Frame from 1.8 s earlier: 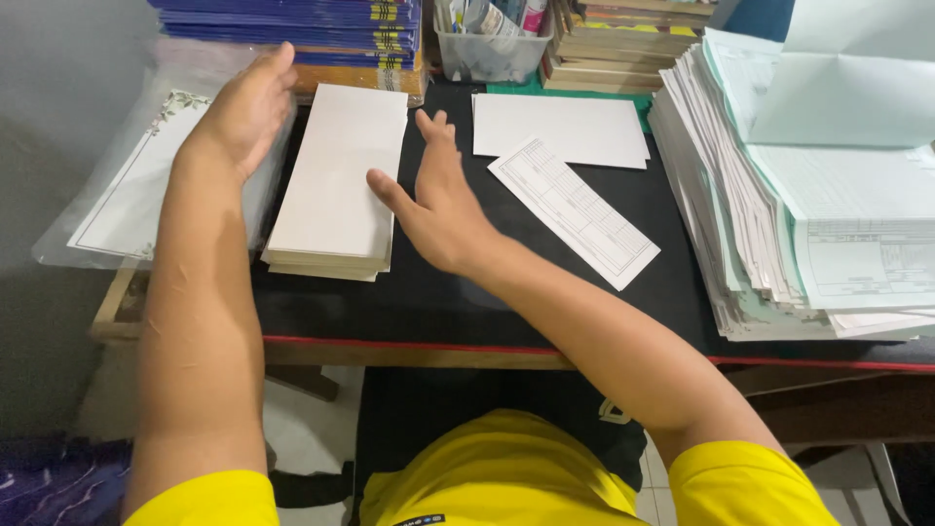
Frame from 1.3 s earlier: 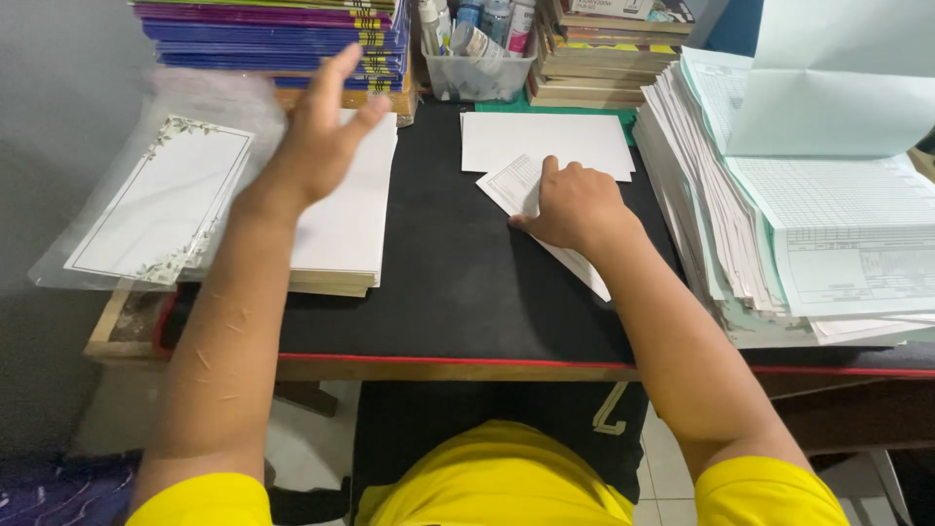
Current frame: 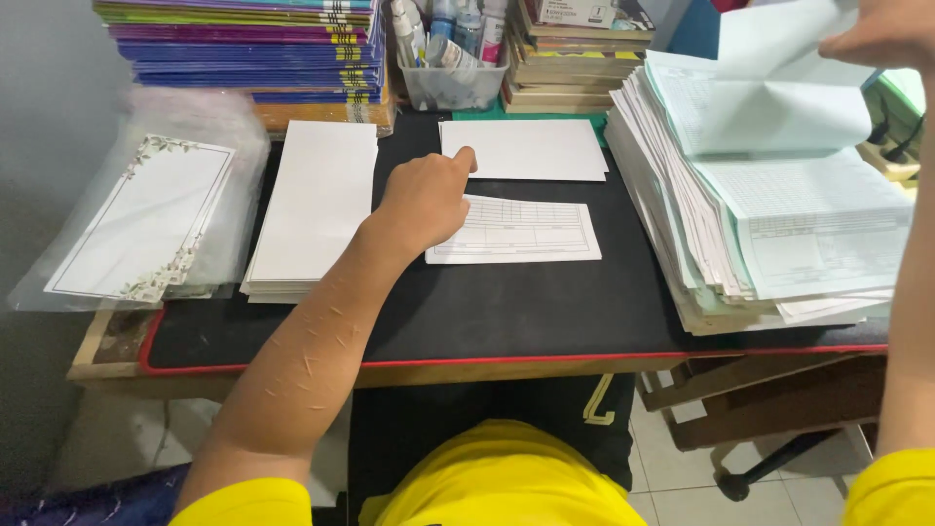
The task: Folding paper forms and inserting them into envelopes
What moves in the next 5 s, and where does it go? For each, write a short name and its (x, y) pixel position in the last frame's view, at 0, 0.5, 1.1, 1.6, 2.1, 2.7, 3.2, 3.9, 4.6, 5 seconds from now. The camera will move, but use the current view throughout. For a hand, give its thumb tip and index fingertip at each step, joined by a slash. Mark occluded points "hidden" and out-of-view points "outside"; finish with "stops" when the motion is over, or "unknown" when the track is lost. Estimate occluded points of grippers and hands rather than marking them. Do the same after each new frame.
white printed form with two tables: (511, 231) (510, 230) (512, 232) (509, 234) (510, 233) (510, 233) (513, 234) (514, 239) (507, 250) (498, 245)
pale green printed form: (796, 153) (776, 157) (763, 166) (765, 167) (774, 171) (772, 172) stops
left hand: (452, 197)/(467, 170) (451, 201)/(467, 183) (447, 209)/(464, 198) (448, 215)/(468, 207) (480, 230)/(478, 207) (480, 231)/(483, 207) (519, 278)/(527, 208) (506, 269)/(511, 202) (465, 261)/(478, 227) (466, 219)/(472, 206)
right hand: (820, 45)/(838, 33) (859, 247)/(850, 172) (739, 206)/(797, 156) (744, 206)/(802, 159) (764, 140)/(791, 88) (699, 133)/(727, 92) (680, 45)/(731, 12) (519, 141)/(543, 127) (518, 142)/(549, 148) (528, 102)/(527, 154)

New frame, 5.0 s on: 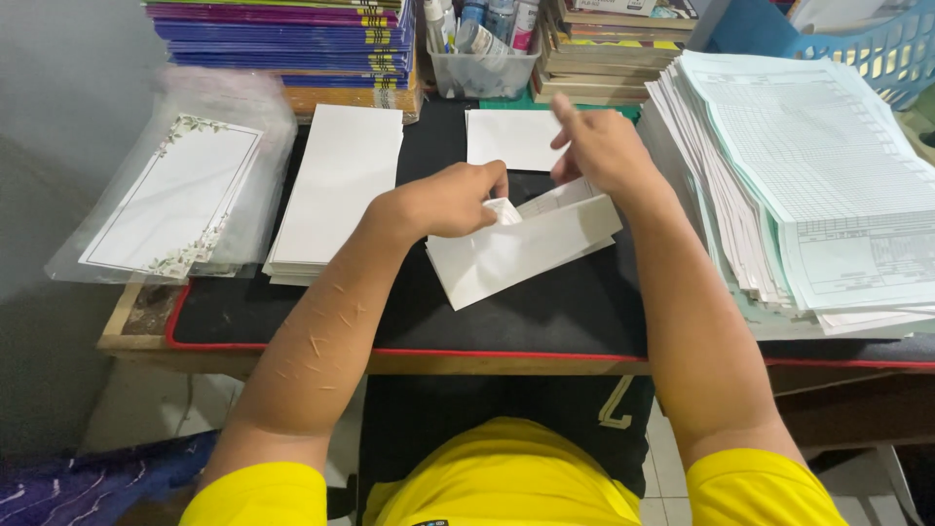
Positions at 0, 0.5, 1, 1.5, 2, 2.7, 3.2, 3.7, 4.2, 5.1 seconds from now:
white printed form with two tables: (523, 241) (534, 144) (531, 124) (552, 136) (439, 148) (474, 84) (497, 111) (483, 105) (465, 79) (535, 79)
left hand: (490, 213)/(497, 200) (466, 134)/(474, 126) (435, 49)/(478, 54) (486, 114)/(468, 88) (409, 57)/(474, 118) (431, 122)/(430, 42) (427, 78)/(424, 31) (414, 56)/(389, 19) (392, 42)/(360, 7) (312, 11)/(315, 2)
right hand: (561, 94)/(556, 148) (627, 45)/(640, 113) (595, 59)/(626, 100) (566, 89)/(617, 96) (422, 249)/(436, 256) (594, 66)/(602, 57) (596, 140)/(542, 86) (592, 100)/(551, 53) (549, 114)/(542, 92) (764, 31)/(742, 38)

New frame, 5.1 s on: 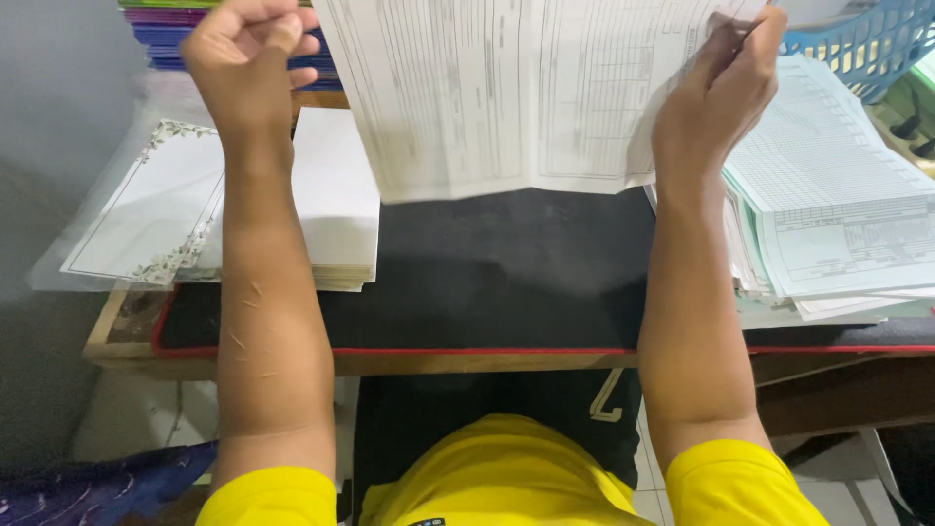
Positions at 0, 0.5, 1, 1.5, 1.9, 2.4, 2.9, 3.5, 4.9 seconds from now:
white printed form with two tables: (519, 80) (533, 103) (548, 127) (520, 193) (525, 183) (502, 158) (530, 106) (526, 108) (841, 127)
left hand: (294, 15)/(296, 6) (492, 127)/(465, 40) (466, 84)/(477, 80) (465, 95)/(450, 55) (456, 91)/(423, 70) (448, 74)/(439, 46) (471, 108)/(448, 59) (474, 108)/(452, 67) (458, 81)/(440, 37)

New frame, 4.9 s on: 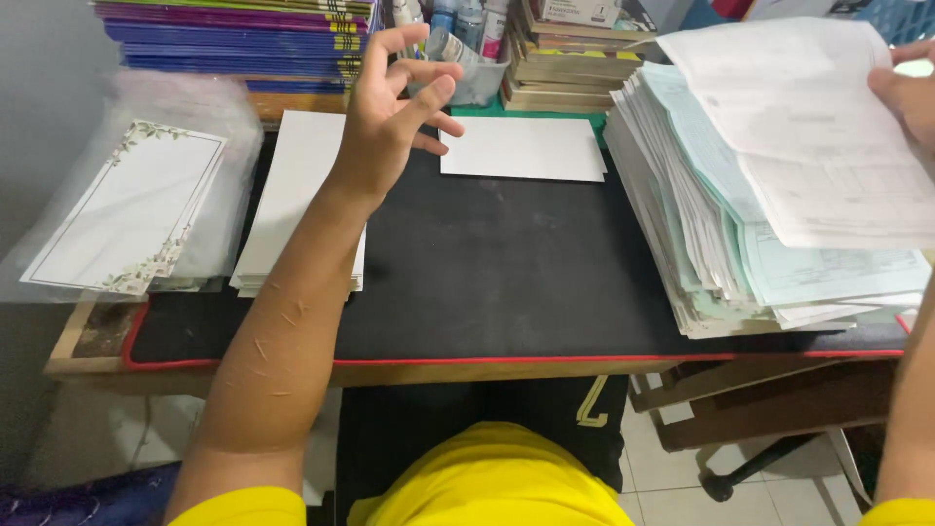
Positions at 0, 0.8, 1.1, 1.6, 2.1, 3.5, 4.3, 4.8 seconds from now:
white printed form with two tables: (811, 134) (793, 175) (774, 174) (776, 178) (780, 167) stops
white envelope: (523, 148) (523, 148) (523, 148) (523, 148) (523, 148) (517, 74) (508, 96) (499, 61)
left hand: (447, 83)/(429, 38) (460, 101)/(442, 66) (473, 118)/(455, 82) (509, 176)/(496, 135) (497, 227)/(481, 186) (518, 178)/(488, 119) (464, 110)/(456, 131) (470, 104)/(471, 105)
right hand: (874, 70)/(884, 57) (798, 46)/(821, 17) (705, 104)/(711, 67) (692, 124)/(702, 85) (681, 85)/(728, 2) (571, 76)/(575, 75) (544, 96)/(586, 54) (486, 106)/(522, 73)

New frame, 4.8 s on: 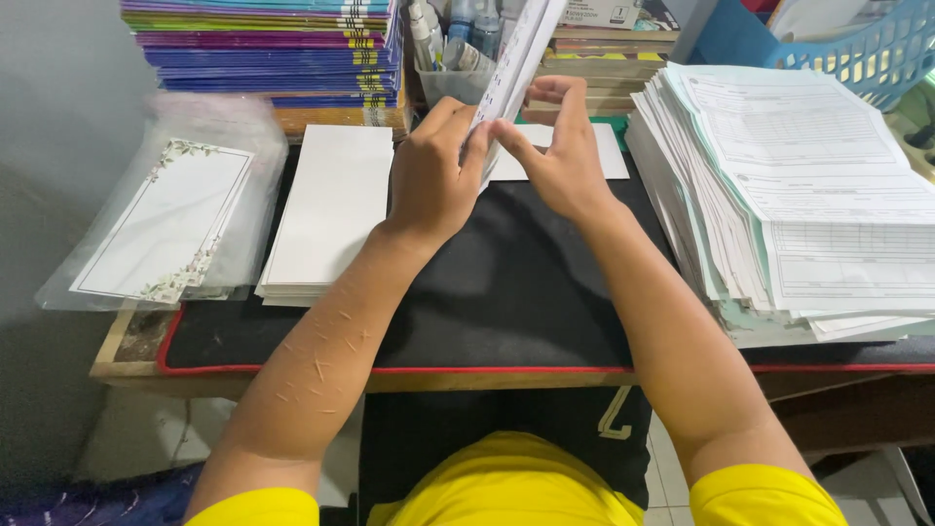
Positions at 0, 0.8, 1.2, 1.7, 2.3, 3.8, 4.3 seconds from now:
white envelope: (511, 80) (525, 90) (521, 99) (491, 87) (476, 113) (504, 153) (461, 103)
white form with dense grid: hidden (518, 130) (530, 121) (503, 105) hidden (548, 197) (548, 197)
left hand: (483, 123)/(485, 123) (476, 134)/(473, 119) (484, 144)/(484, 130) (473, 137)/(461, 125) (516, 140)/(453, 100) (462, 115)/(462, 98) (438, 87)/(439, 69)
right hand: (500, 123)/(537, 89) (552, 111)/(565, 99) (507, 126)/(553, 96) (481, 134)/(511, 117) (504, 129)/(515, 144) (517, 98)/(572, 30) (502, 177)/(500, 139)

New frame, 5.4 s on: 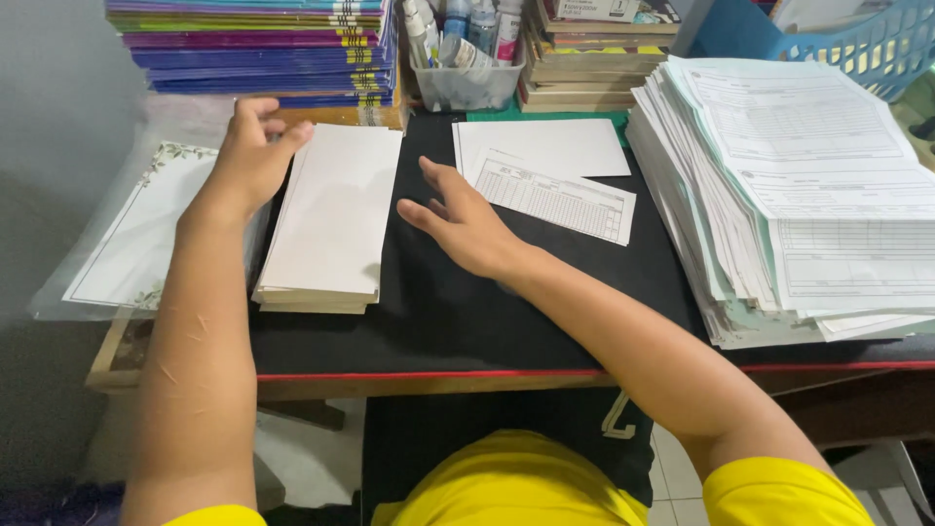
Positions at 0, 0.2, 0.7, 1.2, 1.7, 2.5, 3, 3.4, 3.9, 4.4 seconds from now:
white form with dense grid: (554, 197) (554, 197) (554, 197) (554, 197) (554, 197) (551, 202) (554, 173) (560, 155) (595, 176) (548, 202)
left hand: (305, 127)/(274, 109) (288, 108)/(282, 100) (299, 108)/(314, 115) (287, 100)/(294, 97) (271, 91)/(280, 87) (535, 136)/(513, 77) (510, 161)/(460, 90) (495, 132)/(441, 29) (473, 184)/(488, 137) (427, 176)/(426, 78)
right hand: (407, 202)/(425, 163) (389, 175)/(423, 153) (365, 156)/(394, 123) (326, 239)/(380, 138) (387, 206)/(407, 127) (536, 200)/(546, 173) (549, 129)/(561, 127) (603, 73)/(605, 64) (720, 33)/(726, 33) (750, 29)/(764, 32)

